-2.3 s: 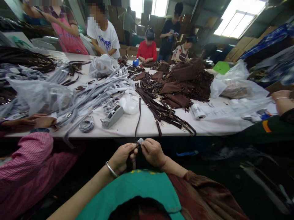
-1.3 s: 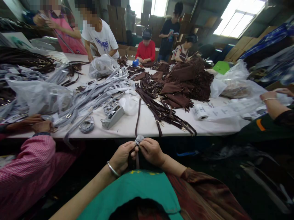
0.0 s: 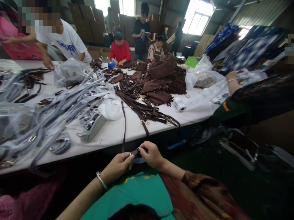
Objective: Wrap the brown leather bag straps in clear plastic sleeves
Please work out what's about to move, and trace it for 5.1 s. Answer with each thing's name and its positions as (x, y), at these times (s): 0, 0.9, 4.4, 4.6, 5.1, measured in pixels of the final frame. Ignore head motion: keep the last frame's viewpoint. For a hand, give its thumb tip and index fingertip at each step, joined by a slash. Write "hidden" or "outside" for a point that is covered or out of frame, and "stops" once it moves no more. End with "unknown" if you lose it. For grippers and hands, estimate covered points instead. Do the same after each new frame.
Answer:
brown leather strap with buckle: (124, 136) (98, 139) outside (136, 10) (95, 86)
clear plastic sleeve: (139, 159) (134, 138) (132, 129) (133, 126) (126, 137)
left hand: (136, 156)/(132, 166) (129, 155)/(129, 159) unknown
right hand: (141, 147)/(141, 151) (132, 151)/(134, 156) (131, 101)/(129, 100) (132, 92)/(128, 91) (122, 94)/(115, 94)

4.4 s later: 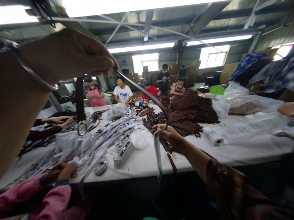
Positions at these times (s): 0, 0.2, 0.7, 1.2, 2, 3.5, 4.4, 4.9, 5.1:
brown leather strap with buckle: (147, 94) (158, 94) (139, 123) (144, 150) (141, 138) hidden hidden hidden hidden
clear plastic sleeve: (158, 153) (158, 149) (153, 157) (159, 177) (151, 158) hidden hidden hidden hidden
bunch of coiled sleeved straps: (101, 167) (101, 167) (101, 167) (101, 167) (101, 167) (101, 167) (121, 148) (121, 150) (118, 153)
small bunch of coiled sleeved straps: hidden hidden hidden hidden hidden hidden (124, 136) (130, 139) (130, 137)
left hand: (113, 65)/(116, 69) (122, 82)/(123, 81) (130, 113)/(131, 113) (130, 157)/(135, 151) (144, 145)/(143, 138) unknown
right hand: (157, 130)/(155, 130) (157, 125)/(155, 124) (151, 126)/(147, 126) (154, 145)/(154, 148) (143, 133)/(143, 136) (137, 106)/(139, 105) (127, 135)/(126, 136) (129, 139)/(128, 140) (130, 135)/(128, 136)

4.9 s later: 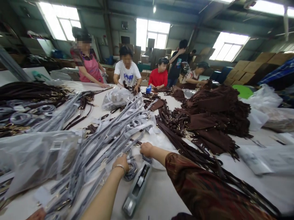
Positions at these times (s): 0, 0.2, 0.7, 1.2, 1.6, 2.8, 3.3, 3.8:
bunch of coiled sleeved straps: (130, 169) (125, 173) (131, 146) (135, 126) (134, 131) hidden (138, 81) hidden
small bunch of coiled sleeved straps: (147, 156) (149, 155) (145, 124) (152, 135) (151, 133) (166, 126) (144, 83) hidden
right hand: (145, 155)/(143, 156) (148, 150)/(144, 150) (143, 123)/(143, 126) (152, 132)/(153, 132) (153, 129)/(154, 130) (163, 120)/(163, 121) (143, 87)/(144, 87) unknown

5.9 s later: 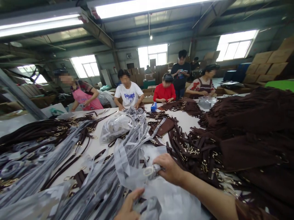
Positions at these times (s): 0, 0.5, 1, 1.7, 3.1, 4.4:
bundle of rolled sleeved straps: (148, 207) (129, 153) hidden hidden hidden hidden
left hand: (139, 216)/(142, 186) (128, 154)/(128, 149) (113, 141)/(112, 142) (99, 211)/(91, 196) unknown
right hand: (158, 171)/(153, 168) (151, 164)/(147, 157) (154, 186)/(152, 186) outside (146, 205)/(150, 198) unknown

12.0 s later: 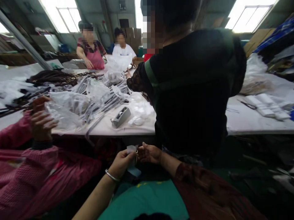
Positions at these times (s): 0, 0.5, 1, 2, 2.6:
second clear plastic sleeve: (133, 158) (129, 166) (134, 166) (138, 163) (142, 159)
second brown leather strap: (139, 153) (143, 151) (144, 153) (150, 145) (155, 144)
left hand: (137, 153)/(137, 158) (133, 162)/(133, 165) (138, 166)/(139, 171) (139, 160)/(141, 161) unknown
right hand: (142, 142)/(137, 152) (143, 150)/(143, 147) (134, 163)/(136, 164) (137, 154)/(143, 155) (144, 147)/(150, 150)

